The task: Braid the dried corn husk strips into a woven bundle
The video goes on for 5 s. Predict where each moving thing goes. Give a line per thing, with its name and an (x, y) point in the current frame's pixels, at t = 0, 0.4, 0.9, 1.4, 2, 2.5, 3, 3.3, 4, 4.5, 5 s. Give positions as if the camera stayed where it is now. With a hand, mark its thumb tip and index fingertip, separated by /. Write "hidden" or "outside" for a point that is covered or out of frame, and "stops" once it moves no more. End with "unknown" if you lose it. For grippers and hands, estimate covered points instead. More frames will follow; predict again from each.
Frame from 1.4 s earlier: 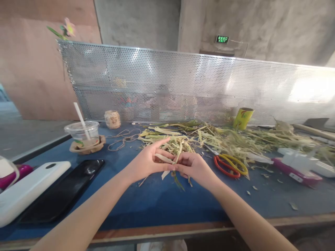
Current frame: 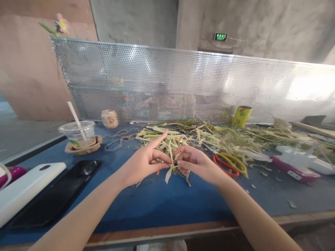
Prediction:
pale corn husk braid: (172, 165) (173, 163) (173, 161) (172, 162) (172, 160) (173, 159) (175, 159) (173, 160) (173, 163) (171, 161) (174, 159)
left hand: (169, 164)/(166, 133) (170, 159)/(165, 126) (172, 160)/(161, 128) (175, 172)/(158, 135) (174, 160)/(150, 131) (176, 159)/(163, 133) (178, 164)/(174, 140) (176, 168)/(165, 136) (173, 165)/(148, 126) (174, 166)/(142, 129) (174, 163)/(150, 128)
right hand: (177, 162)/(175, 156) (169, 168)/(170, 169) (170, 161)/(173, 166) (172, 160)/(176, 163) (172, 157)/(178, 168) (174, 159)/(176, 160) (180, 154)/(183, 160) (175, 157)/(177, 157) (173, 168)/(169, 159) (171, 166)/(172, 167) (175, 154)/(175, 153)

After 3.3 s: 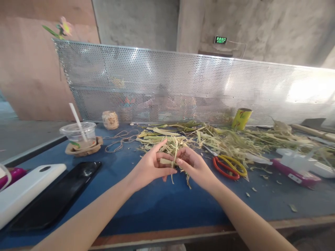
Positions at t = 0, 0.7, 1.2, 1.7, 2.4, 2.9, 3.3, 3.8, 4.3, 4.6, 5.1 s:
pale corn husk braid: (173, 162) (174, 165) (172, 164) (174, 161) (171, 161) (170, 161) (170, 161) (171, 159) (172, 156) (170, 156) (170, 160)
left hand: (177, 171)/(166, 138) (173, 168)/(149, 128) (175, 168)/(143, 131) (175, 165)/(151, 130) (172, 158)/(159, 139) (172, 160)/(162, 140) (171, 158)/(155, 133) (171, 158)/(155, 138) (172, 156)/(155, 135) (168, 153)/(152, 139) (169, 159)/(158, 132)
right hand: (175, 159)/(177, 159) (174, 170)/(170, 161) (172, 168)/(173, 170) (176, 156)/(176, 155) (176, 168)/(173, 171) (175, 164)/(171, 168) (174, 163)/(174, 165) (173, 162)/(175, 161) (173, 158)/(181, 155) (179, 160)/(179, 162) (176, 164)/(168, 168)

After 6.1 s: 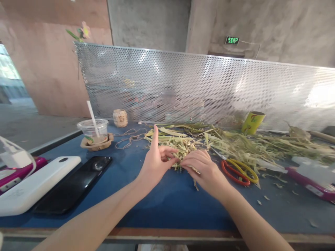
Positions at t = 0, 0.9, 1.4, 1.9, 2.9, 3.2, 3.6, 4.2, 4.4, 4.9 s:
pale corn husk braid: (181, 162) (179, 166) (184, 163) (182, 161) (185, 157) (184, 154) (182, 158) (183, 162) stops
left hand: (180, 158)/(154, 127) (184, 165)/(156, 128) (184, 161)/(163, 128) (184, 165)/(165, 124) (185, 165)/(170, 132) (185, 157)/(175, 138) (183, 159)/(170, 133) (184, 157)/(170, 137) (187, 162)/(172, 139) (184, 163)/(170, 137)
right hand: (185, 165)/(181, 167) (183, 167)/(185, 167) (184, 161)/(186, 161) (184, 165)/(183, 157) (183, 163)/(185, 160) (185, 161)/(183, 159) (186, 160)/(181, 157) (184, 161)/(188, 164) (185, 163)/(190, 165) (189, 168)/(193, 167)

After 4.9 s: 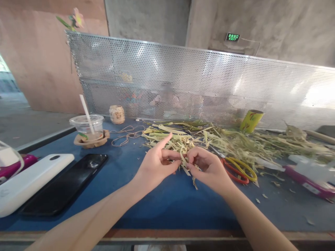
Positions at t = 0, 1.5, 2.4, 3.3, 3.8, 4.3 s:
pale corn husk braid: (184, 162) (185, 163) (182, 155) (184, 154) (183, 155) (182, 158)
left hand: (183, 162)/(169, 135) (185, 162)/(171, 135) (182, 157)/(156, 124) (182, 156)/(160, 126) (181, 159)/(166, 129) (180, 151)/(170, 130)
right hand: (189, 167)/(193, 166) (188, 164)/(194, 165) (182, 161)/(185, 152) (180, 166)/(180, 153) (185, 157)/(186, 153) (185, 165)/(186, 152)

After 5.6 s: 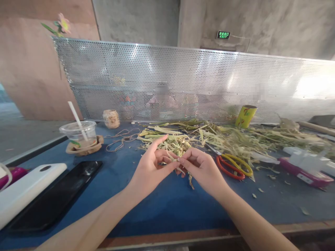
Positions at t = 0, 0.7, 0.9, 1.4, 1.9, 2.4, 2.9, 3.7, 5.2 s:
pale corn husk braid: (177, 161) (176, 160) (176, 161) (177, 158) (174, 159) (177, 163) (175, 164) (176, 162) (176, 172)
left hand: (179, 159)/(166, 135) (176, 159)/(158, 132) (175, 160)/(151, 126) (176, 159)/(149, 128) (171, 152)/(147, 125) (178, 162)/(161, 132) (179, 167)/(163, 136) (177, 163)/(158, 132) (181, 170)/(171, 144)
right hand: (177, 159)/(183, 166) (175, 162)/(176, 156) (173, 165)/(173, 160) (177, 160)/(178, 159) (176, 163)/(175, 166) (178, 162)/(180, 155) (178, 163)/(181, 151) (182, 159)/(182, 154) (176, 166)/(185, 176)

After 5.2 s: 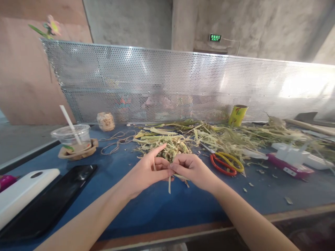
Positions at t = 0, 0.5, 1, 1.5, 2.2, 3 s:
pale corn husk braid: (171, 172) (173, 161) (174, 163) (173, 160) (172, 161) (169, 162)
left hand: (175, 170)/(166, 144) (169, 159)/(158, 134) (166, 161)/(156, 130) (168, 161)/(140, 125) (168, 168)/(155, 139) (174, 160)/(157, 131)
right hand: (170, 165)/(180, 174) (178, 151)/(181, 162) (170, 162)/(175, 170) (172, 158)/(173, 158) (173, 159)/(175, 163) (173, 160)/(169, 161)

